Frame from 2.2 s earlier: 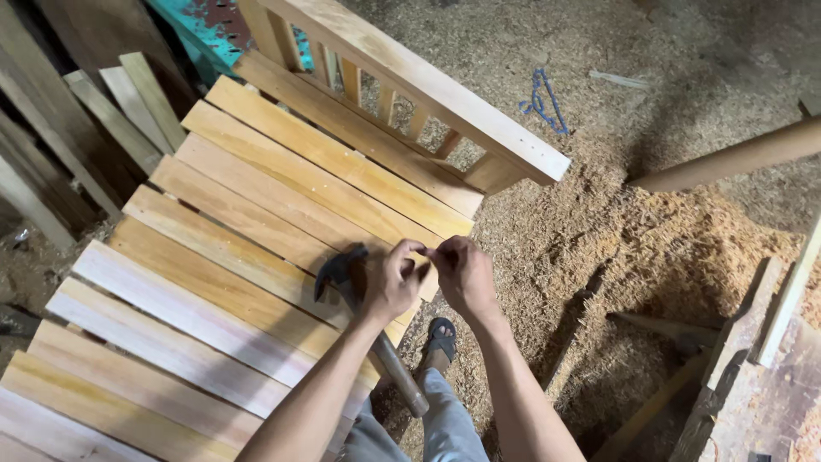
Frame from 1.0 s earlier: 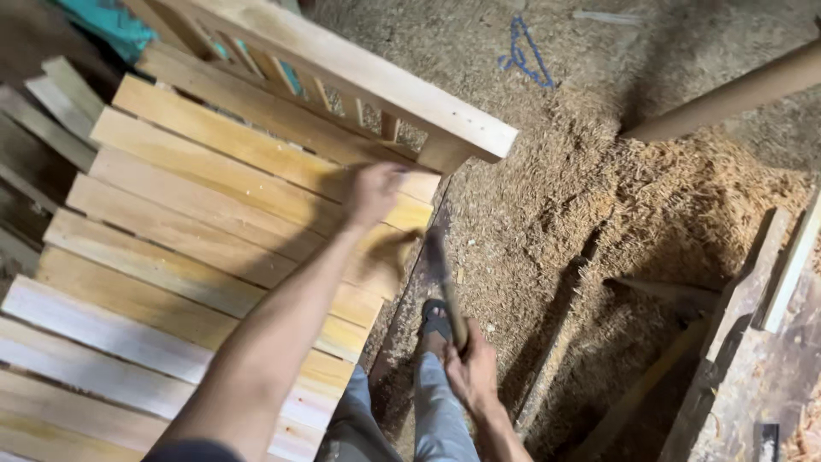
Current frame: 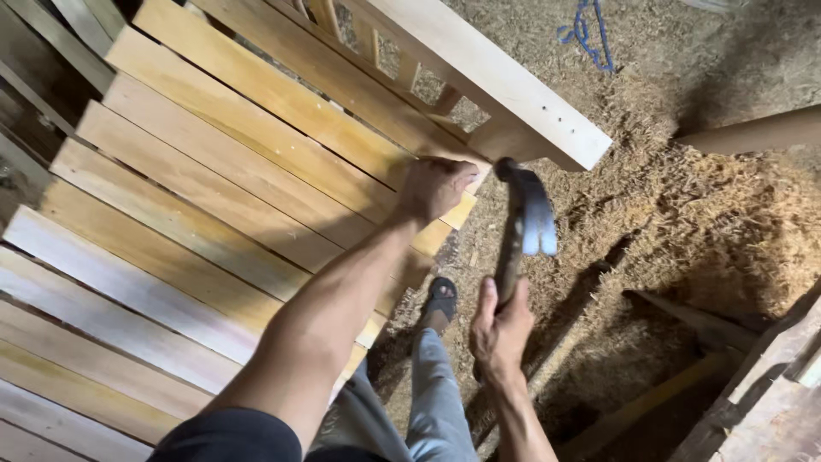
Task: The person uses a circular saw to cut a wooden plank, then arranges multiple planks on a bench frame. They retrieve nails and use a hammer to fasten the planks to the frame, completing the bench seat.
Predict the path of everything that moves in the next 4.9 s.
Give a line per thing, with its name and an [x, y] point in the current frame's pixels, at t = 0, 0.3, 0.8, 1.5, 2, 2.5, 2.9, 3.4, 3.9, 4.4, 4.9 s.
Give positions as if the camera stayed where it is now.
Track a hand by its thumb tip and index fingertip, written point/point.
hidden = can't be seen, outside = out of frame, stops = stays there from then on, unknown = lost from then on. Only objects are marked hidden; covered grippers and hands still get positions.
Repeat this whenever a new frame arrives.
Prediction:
claw hammer: [511, 257] [495, 253] [490, 284] [474, 272] [468, 274] [469, 265] [495, 275] [468, 248] [501, 242] [496, 255] [365, 173]
brown wooden plank: [336, 80] [336, 80] [328, 70] [332, 72] [333, 71] [328, 73] [324, 69] [318, 75] [320, 70] [331, 68] [331, 68]
left hand: [466, 177]/[461, 186] [466, 170]/[470, 175] [457, 181]/[453, 159] [450, 176]/[452, 153] [446, 174]/[452, 153] [442, 174]/[453, 153] [438, 168]/[453, 154] [439, 185]/[444, 161] [436, 168]/[454, 147] [440, 142]/[458, 153] [338, 161]/[393, 160]
right hand: [487, 280]/[487, 285] [480, 272]/[482, 280] [491, 275]/[470, 292] [478, 249]/[456, 262] [476, 252]/[453, 261] [489, 243]/[462, 249] [479, 276]/[465, 282] [459, 269]/[458, 274] [486, 263]/[488, 267] [467, 274]/[477, 288] [367, 199]/[384, 202]

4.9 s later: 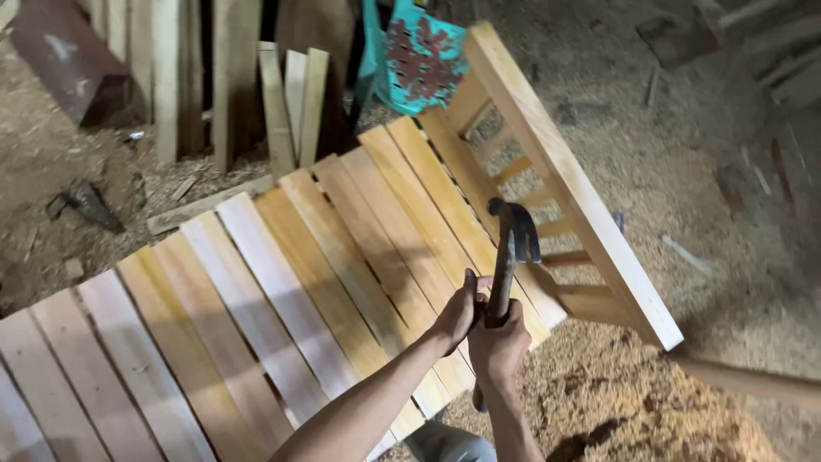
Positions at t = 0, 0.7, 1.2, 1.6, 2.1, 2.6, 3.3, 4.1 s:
claw hammer: [500, 289] [484, 221] [498, 217] [478, 170] [496, 151] [480, 155] [476, 163] [428, 312]
left hand: [469, 269]/[500, 284] [459, 245]/[456, 243] [430, 136]/[433, 134] [426, 142]/[431, 139] [418, 145]/[409, 124] [422, 149]/[416, 131] [418, 142]/[416, 128] [425, 135]/[418, 123]
right hand: [479, 305]/[491, 312] [460, 243]/[472, 245] [477, 231]/[484, 242] [470, 185]/[477, 192] [484, 174]/[488, 179] [471, 180]/[477, 168] [465, 169]/[478, 170] [441, 331]/[452, 315]

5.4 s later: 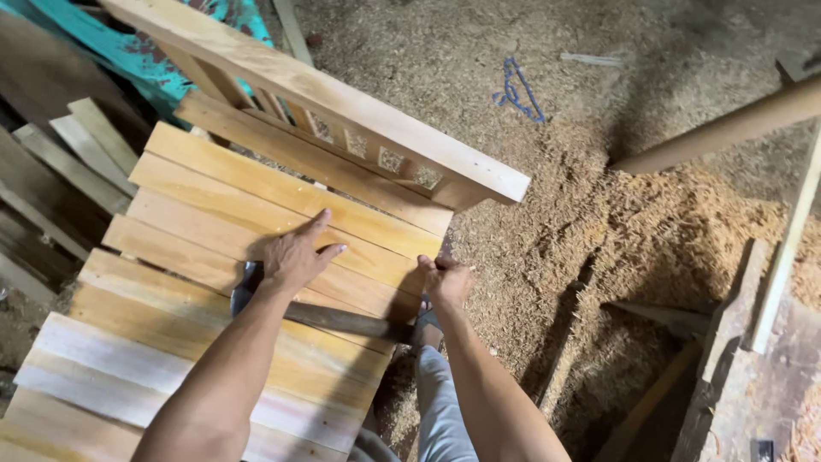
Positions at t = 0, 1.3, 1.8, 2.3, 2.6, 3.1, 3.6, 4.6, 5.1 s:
pinkish wooden plank: [135, 443] [135, 443] [135, 443] [135, 443] [135, 443] [135, 443] [135, 443] [187, 413] [180, 422]
handful of small nails: hidden [386, 329] [341, 422] outside outside outside outside outside outside
left hand: [343, 246]/[326, 205] [358, 291]/[394, 288] [334, 387]/[367, 364] outside outside outside outside outside outside
right hand: [422, 260]/[435, 265] [396, 343]/[393, 319] [378, 455]/[368, 438] outside outside outside outside outside outside

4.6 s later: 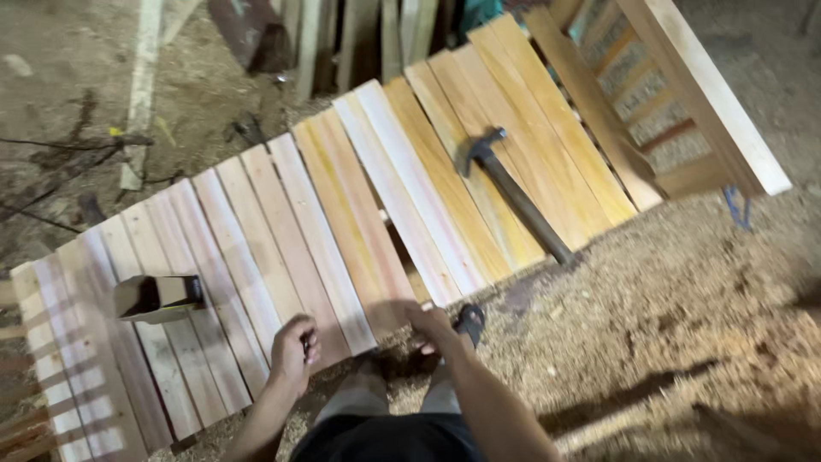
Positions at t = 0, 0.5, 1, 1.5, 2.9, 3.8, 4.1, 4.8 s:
claw hammer: [516, 195] [516, 195] [516, 195] [516, 195] [516, 202] [504, 181] [510, 181] [617, 297]
handful of small nails: [309, 341] [312, 333] [287, 357] [306, 328] [382, 267] hidden hidden hidden
left hand: [310, 319]/[310, 329] [318, 323]/[316, 332] [296, 333]/[294, 343] [313, 305]/[314, 310] [394, 260]/[395, 261] [318, 341]/[320, 339] [359, 322]/[362, 322] [575, 228]/[576, 225]
right hand: [408, 306]/[416, 322] [418, 305]/[421, 324] [442, 299]/[449, 306] [425, 301]/[426, 304] [527, 269]/[541, 251] [500, 210]/[518, 201] [510, 198]/[517, 199] [590, 301]/[587, 310]

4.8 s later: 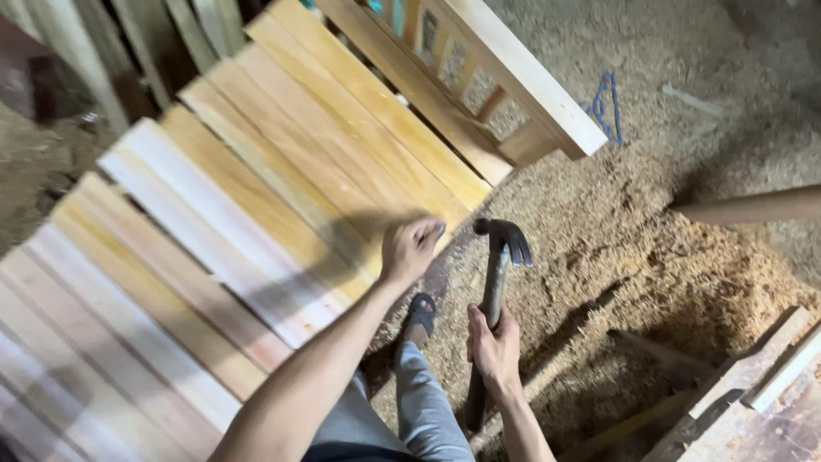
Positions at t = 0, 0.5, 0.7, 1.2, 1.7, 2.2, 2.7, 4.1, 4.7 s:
claw hammer: [491, 308] [524, 297] [518, 270] [509, 257] [516, 263] [493, 265] [508, 258] [479, 283] [485, 296]
left hand: [441, 228]/[442, 223] [474, 195]/[479, 194] [466, 197]/[472, 201] [470, 198]/[474, 202] [473, 229]/[492, 238] [467, 272]/[476, 290] [461, 278]/[467, 266] [446, 219]/[451, 222] [444, 286]/[454, 272]
right hand: [474, 309]/[474, 319] [505, 299]/[505, 313] [507, 282]/[498, 296] [494, 263]/[489, 274] [488, 282]/[499, 274] [473, 279]/[482, 280] [479, 274]/[491, 275] [470, 284]/[475, 293] [456, 309]/[470, 300]

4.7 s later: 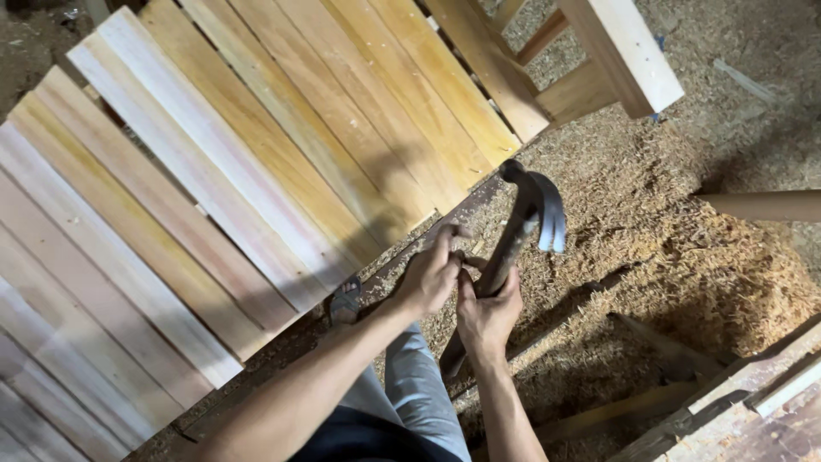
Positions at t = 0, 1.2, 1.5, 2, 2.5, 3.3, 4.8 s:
claw hammer: [500, 263] [498, 254] [497, 249] [432, 297] [441, 302] [460, 273] [461, 263]
handful of small nails: [459, 258] [441, 273] hidden hidden hidden hidden [418, 263]
left hand: [454, 246]/[468, 232] [434, 277]/[449, 265] [436, 248]/[440, 246] [444, 196]/[448, 196] [444, 192]/[451, 199] [452, 185]/[454, 186] [416, 267]/[425, 268]
right hand: [464, 272]/[480, 265] [462, 263]/[478, 270] [461, 249]/[476, 257] [463, 274]/[436, 279] [465, 282]/[439, 296] [451, 274]/[449, 280] [424, 262]/[439, 267]

